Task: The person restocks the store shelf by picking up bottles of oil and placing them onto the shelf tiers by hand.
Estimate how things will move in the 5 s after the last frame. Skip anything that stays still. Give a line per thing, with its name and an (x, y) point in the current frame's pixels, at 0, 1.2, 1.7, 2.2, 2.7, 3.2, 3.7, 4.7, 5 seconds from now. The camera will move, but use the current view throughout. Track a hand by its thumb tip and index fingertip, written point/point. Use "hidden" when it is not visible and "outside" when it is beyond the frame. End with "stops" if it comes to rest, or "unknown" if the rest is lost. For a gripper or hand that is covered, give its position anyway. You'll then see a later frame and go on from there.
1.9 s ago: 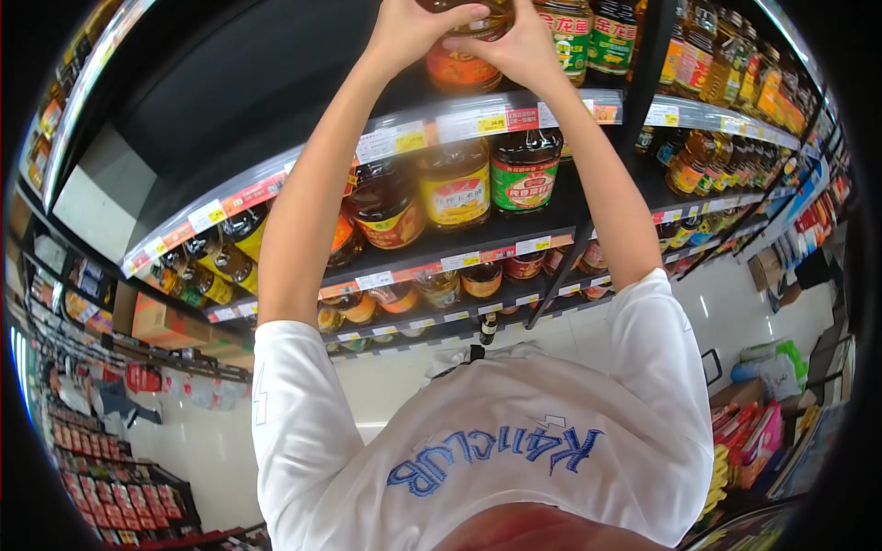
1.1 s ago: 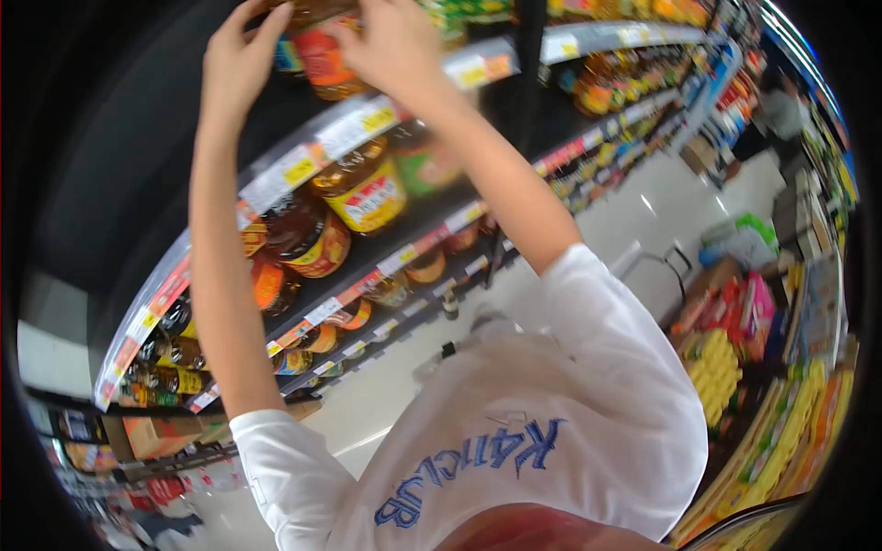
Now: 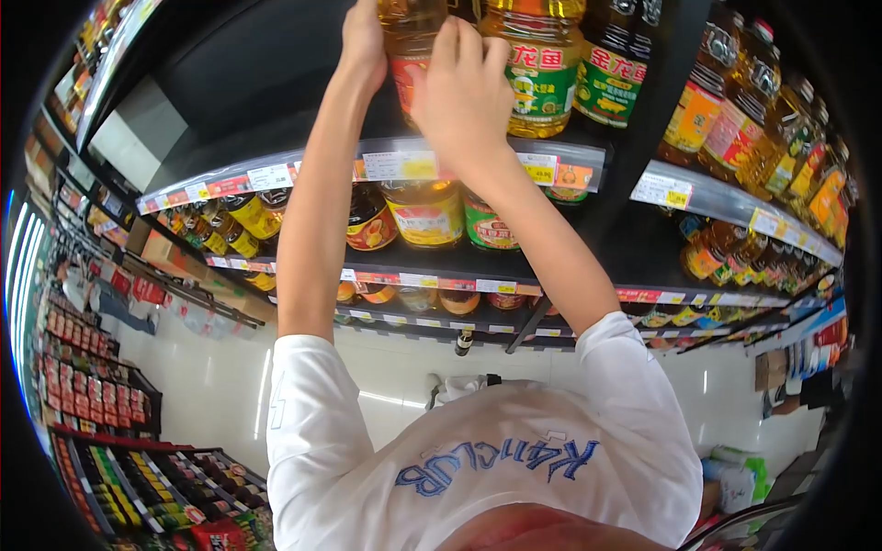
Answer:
amber oil bottle with red-orange label: (413, 48) (420, 69) (429, 67) stops
yellow oil bottle with gold cap and dark green label: hidden hidden hidden hidden hidden (669, 263) (655, 306) (264, 110) (308, 74)
left hand: outside outside/(388, 12) (509, 255)/(515, 249) (656, 269)/(658, 260) (665, 228)/(658, 208) (678, 279)/(679, 237) (664, 340)/(645, 266) (239, 81)/(237, 45) (298, 41)/(298, 26)
right hand: (421, 75)/(449, 26) (417, 70)/(443, 31) (662, 242)/(669, 242) (669, 189)/(683, 180) (669, 200)/(680, 189) (644, 273)/(654, 245) (614, 316)/(622, 284) (243, 100)/(254, 49) (296, 70)/(329, 22)

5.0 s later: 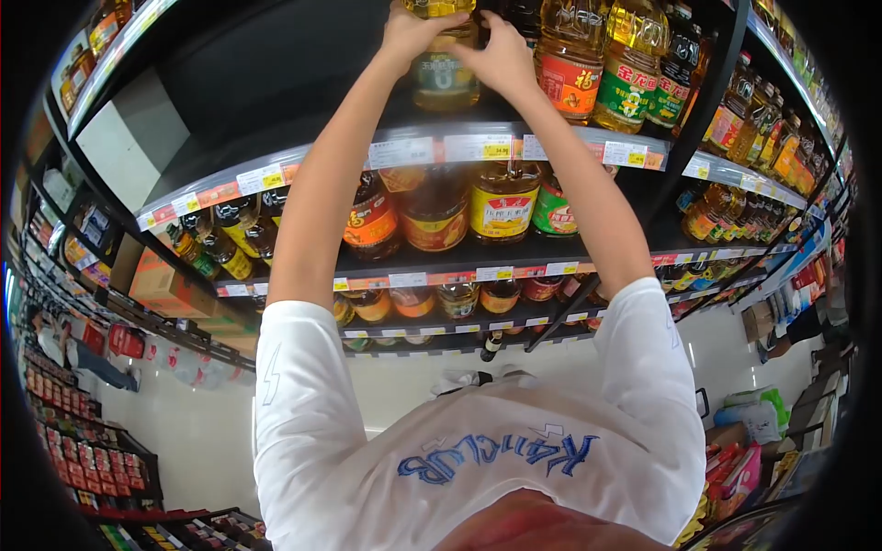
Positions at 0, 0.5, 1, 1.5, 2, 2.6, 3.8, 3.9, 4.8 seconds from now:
yellow oil bottle with gold cap and dark green label: (445, 55) (465, 37) (454, 35) (479, 38) (479, 38) (479, 38) (479, 38) (479, 38) hidden
amber oil bottle with gold cap and orange-yellow label: (703, 216) (703, 216) (703, 216) (703, 216) (708, 210) (706, 208) (598, 219) (573, 185) (464, 20)
left hand: (462, 20)/(432, 8) (480, 15)/(428, 0) (454, 28)/(449, 9) (485, 241)/(488, 239) (694, 247)/(692, 244) (724, 220)/(714, 190) (643, 268)/(570, 176) (628, 251)/(538, 135) (469, 22)/(446, 18)
right hand: (449, 47)/(486, 13) (431, 113)/(446, 102) (442, 117)/(454, 110) (592, 284)/(594, 278) (712, 225)/(720, 223) (709, 221)/(718, 209) (640, 250)/(597, 191) (611, 210)/(579, 145) (455, 42)/(497, 5)

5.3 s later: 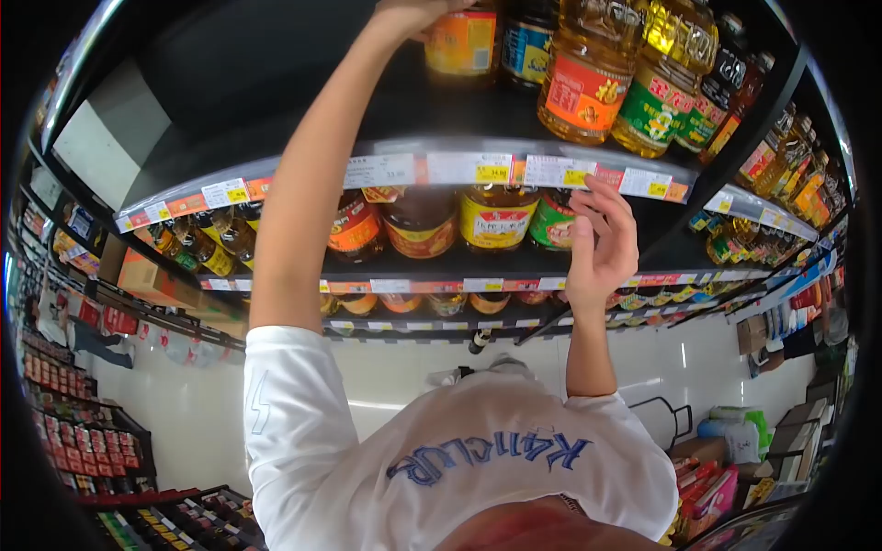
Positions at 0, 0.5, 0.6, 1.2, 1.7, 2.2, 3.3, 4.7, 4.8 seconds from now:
amber oil bottle with gold cap and orange-yellow label: (462, 39) (438, 23) stops
large dark oil jug with blue-yellow label: hidden hidden hidden (702, 221) (708, 221) (706, 226) (560, 123) (506, 46) (502, 45)
left hand: outside (511, 274)/(517, 245) (536, 285)/(536, 274) (712, 303)/(710, 298) (711, 266)/(708, 261) (707, 251)/(690, 215) (618, 151)/(543, 53) outside/(428, 2) outside/(414, 1)
right hand: (577, 216)/(593, 194) (631, 318)/(636, 314) (644, 326)/(647, 322) (706, 200)/(720, 189) (711, 202)/(725, 191) (704, 243)/(712, 222) (642, 143)/(665, 29) (508, 126)/(516, 77) (515, 132)/(516, 86)

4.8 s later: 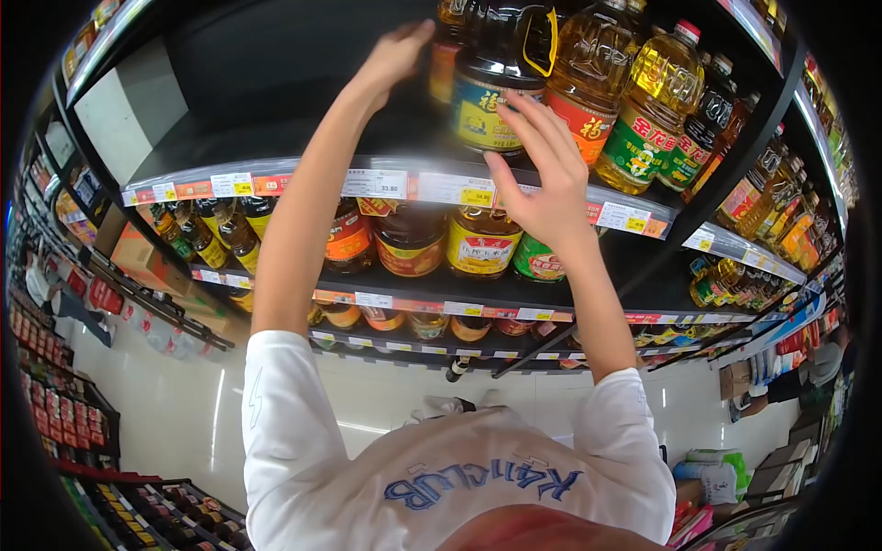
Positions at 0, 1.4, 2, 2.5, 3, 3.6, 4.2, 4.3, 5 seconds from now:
large dark oil jug with blue-yellow label: (496, 80) (513, 94) stops
pale yellow oil jug with orange label: hidden hidden hidden (658, 271) (663, 296) (595, 339) (332, 139) (310, 105) (376, 51)
left hand: (436, 26)/(428, 32) (562, 312)/(554, 299) (639, 335)/(640, 327) (653, 294)/(650, 273) (668, 301)/(672, 265) (621, 377)/(584, 319) (356, 194)/(222, 123) (324, 105)/(226, 68) (376, 43)/(348, 32)
right hand: (498, 158)/(501, 117) (668, 309)/(673, 307) (676, 237)/(683, 237) (681, 266)/(690, 263) (668, 296)/(676, 278) (617, 380)/(614, 313) (365, 203)/(387, 79) (361, 108)/(396, 15) (340, 151)/(343, 119)

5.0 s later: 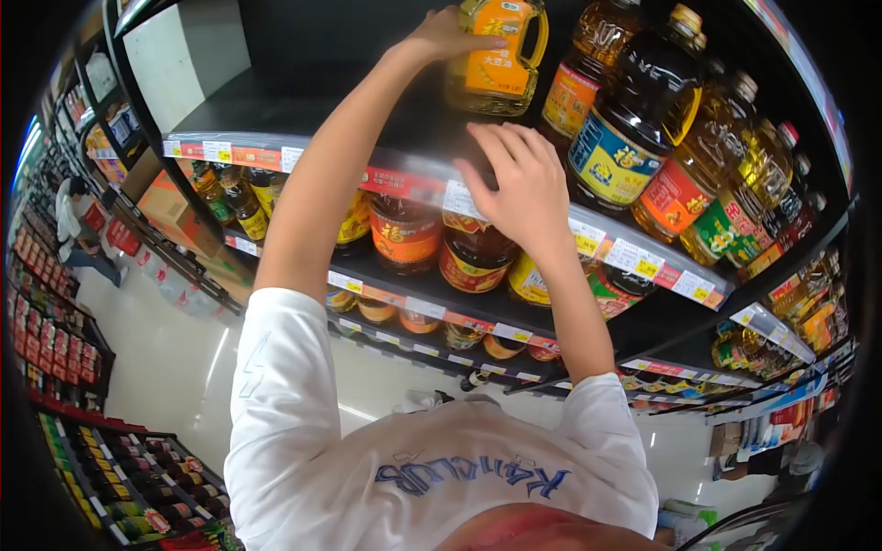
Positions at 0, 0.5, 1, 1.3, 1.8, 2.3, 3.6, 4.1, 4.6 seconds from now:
pale yellow oil jug with orange label: (496, 55) (525, 48) (528, 54) (528, 54) (528, 54) (528, 54) (528, 54) (528, 54) hidden
yellow oil bottle with red cap and green label: (737, 349) (737, 349) (737, 349) (737, 349) (737, 349) (740, 346) (687, 396) (598, 391) (543, 104)
left hand: (503, 48)/(465, 25) (530, 42)/(494, 10) (545, 30)/outside (416, 317)/(418, 324) (568, 391)/(565, 390) (723, 374)/(724, 369) (685, 428)/(683, 380) (585, 432)/(573, 356) (601, 99)/outside
right hand: (466, 164)/(477, 129) (456, 168)/(467, 138) (494, 186)/(505, 190) (526, 342)/(530, 344) (654, 403)/(655, 402) (742, 343)/(757, 345) (687, 426)/(691, 382) (601, 424)/(610, 341) (562, 85)/outside

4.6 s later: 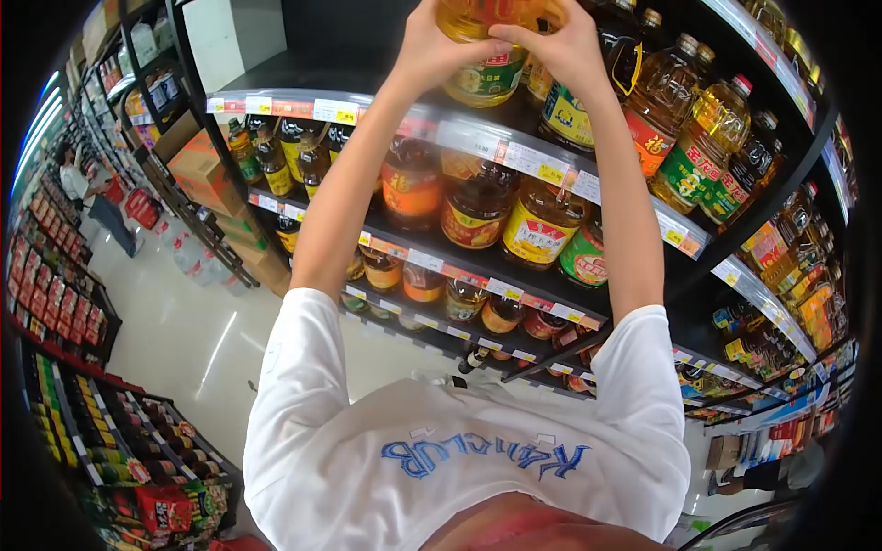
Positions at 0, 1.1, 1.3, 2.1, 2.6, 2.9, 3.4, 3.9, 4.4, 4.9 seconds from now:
yellow oil bottle with red cap and green label: (489, 44) (507, 56) (524, 51) (524, 51) (524, 51) (524, 51) (524, 51) (524, 51) (524, 51) hidden
dark oil jug with yellow cap and blue label: hidden hidden hidden (732, 321) (726, 325) (722, 327) (722, 354) (667, 344) (587, 223) (500, 56)
left hand: (514, 30)/outside (520, 41)/(507, 11) (523, 52)/(496, 24) (648, 353)/(650, 349) (709, 335)/(708, 331) (720, 329)/(721, 302) (709, 355)/(730, 325) (668, 374)/(654, 319) (555, 291)/(534, 213) (504, 93)/(479, 19)
right hand: (496, 29)/outside (470, 214)/(476, 188) (514, 299)/(517, 291) (716, 333)/(728, 338) (731, 305)/(739, 307) (726, 320)/(733, 317) (697, 358)/(706, 340) (655, 377)/(660, 325) (548, 283)/(584, 213) (477, 32)/(525, 9)

